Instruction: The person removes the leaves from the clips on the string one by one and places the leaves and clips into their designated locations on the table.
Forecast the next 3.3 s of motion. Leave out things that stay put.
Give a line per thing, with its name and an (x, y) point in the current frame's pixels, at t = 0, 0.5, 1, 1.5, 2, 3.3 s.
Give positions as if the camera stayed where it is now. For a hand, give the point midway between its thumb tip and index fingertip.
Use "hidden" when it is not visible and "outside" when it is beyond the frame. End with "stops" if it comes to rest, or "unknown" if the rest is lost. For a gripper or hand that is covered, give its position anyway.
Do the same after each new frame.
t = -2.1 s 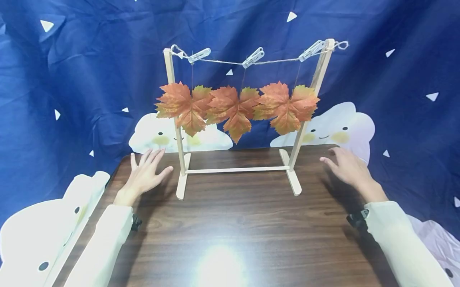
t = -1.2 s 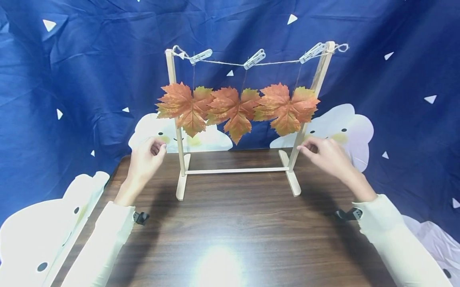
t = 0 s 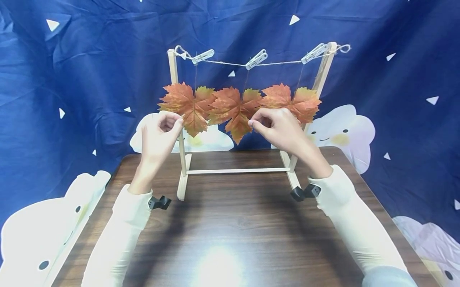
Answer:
left hand: (186, 120) (193, 108) (194, 95) (196, 79) (197, 67) (204, 67)
right hand: (255, 123) (242, 107) (234, 87) (224, 63) (220, 47) (212, 53)

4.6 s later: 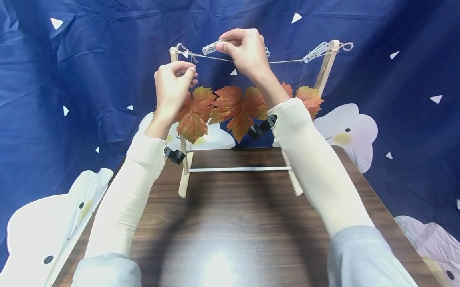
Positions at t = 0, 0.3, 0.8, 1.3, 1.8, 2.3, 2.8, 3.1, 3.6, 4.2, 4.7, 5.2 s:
orange maple leaf: (194, 112) (193, 114) (190, 117) (190, 125) (194, 132) (205, 140) (217, 146) (223, 151) (231, 152) (234, 163) (235, 171) (233, 178)
white clothespin: (213, 47) (217, 47) (222, 54) (236, 66) (250, 85) (261, 103) (273, 115) (280, 121) (295, 132) (307, 143) (311, 146) (314, 150)
left hand: (200, 67) (198, 70) (193, 73) (190, 82) (187, 89) (192, 99) (199, 111) (200, 119) (203, 131) (204, 145) (204, 156) (204, 168)
right hand: (223, 43) (226, 44) (231, 50) (244, 62) (257, 83) (269, 101) (280, 116) (286, 122) (300, 133) (311, 144) (318, 147) (321, 151)

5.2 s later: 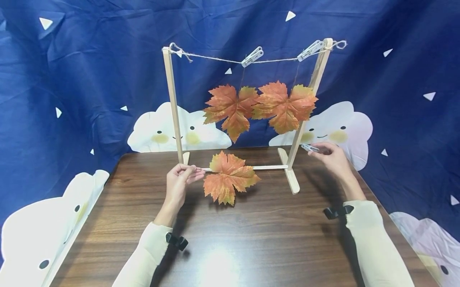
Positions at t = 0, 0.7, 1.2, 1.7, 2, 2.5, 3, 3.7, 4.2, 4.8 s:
orange maple leaf: (229, 178) (227, 188) (228, 195) stops
white clothespin: (310, 148) (310, 154) (307, 158) (305, 160) stops
left hand: (200, 168) (199, 181) (200, 189) (201, 200) (200, 204) (200, 203) (200, 202) (197, 194) (193, 178) (193, 161)
right hand: (316, 149) (316, 155) (313, 159) (312, 160) (312, 161) (311, 162) (311, 162) (313, 160) (317, 151) (319, 133)

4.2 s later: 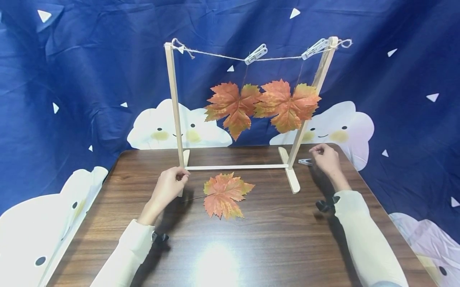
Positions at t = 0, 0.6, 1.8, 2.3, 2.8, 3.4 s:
left hand: (193, 175) (194, 158) (218, 121) (232, 107) (242, 91) (250, 78)
right hand: (318, 150) (321, 132) (299, 105) (283, 91) (276, 77) (274, 53)

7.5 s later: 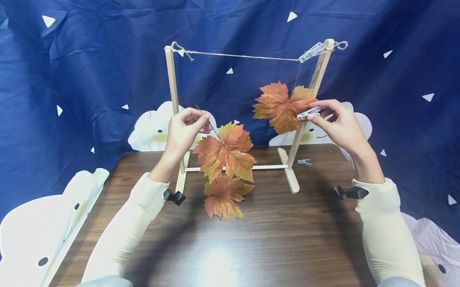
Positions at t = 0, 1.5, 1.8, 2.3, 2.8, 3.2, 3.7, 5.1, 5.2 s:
orange maple leaf: (226, 152) (230, 175) (231, 178) (230, 185) (228, 192) stops
white clothespin: (308, 114) (306, 161) (306, 164) (306, 167) stops
left hand: (213, 118) (203, 157) (203, 164) (204, 174) (202, 183) (201, 191) (199, 191) (205, 159) (207, 156)
right hand: (315, 113) (314, 160) (313, 165) (312, 167) (311, 168) (311, 168) (312, 169) (320, 148) (320, 145)

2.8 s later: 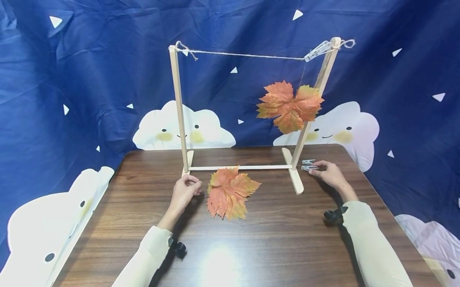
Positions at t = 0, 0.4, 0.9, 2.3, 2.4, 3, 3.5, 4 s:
left hand: (205, 183) (204, 191) (203, 190) (208, 159) (210, 156) (228, 134) (250, 113) (273, 94)
right hand: (316, 168) (316, 168) (316, 170) (325, 149) (326, 146) (324, 123) (323, 94) (332, 59)

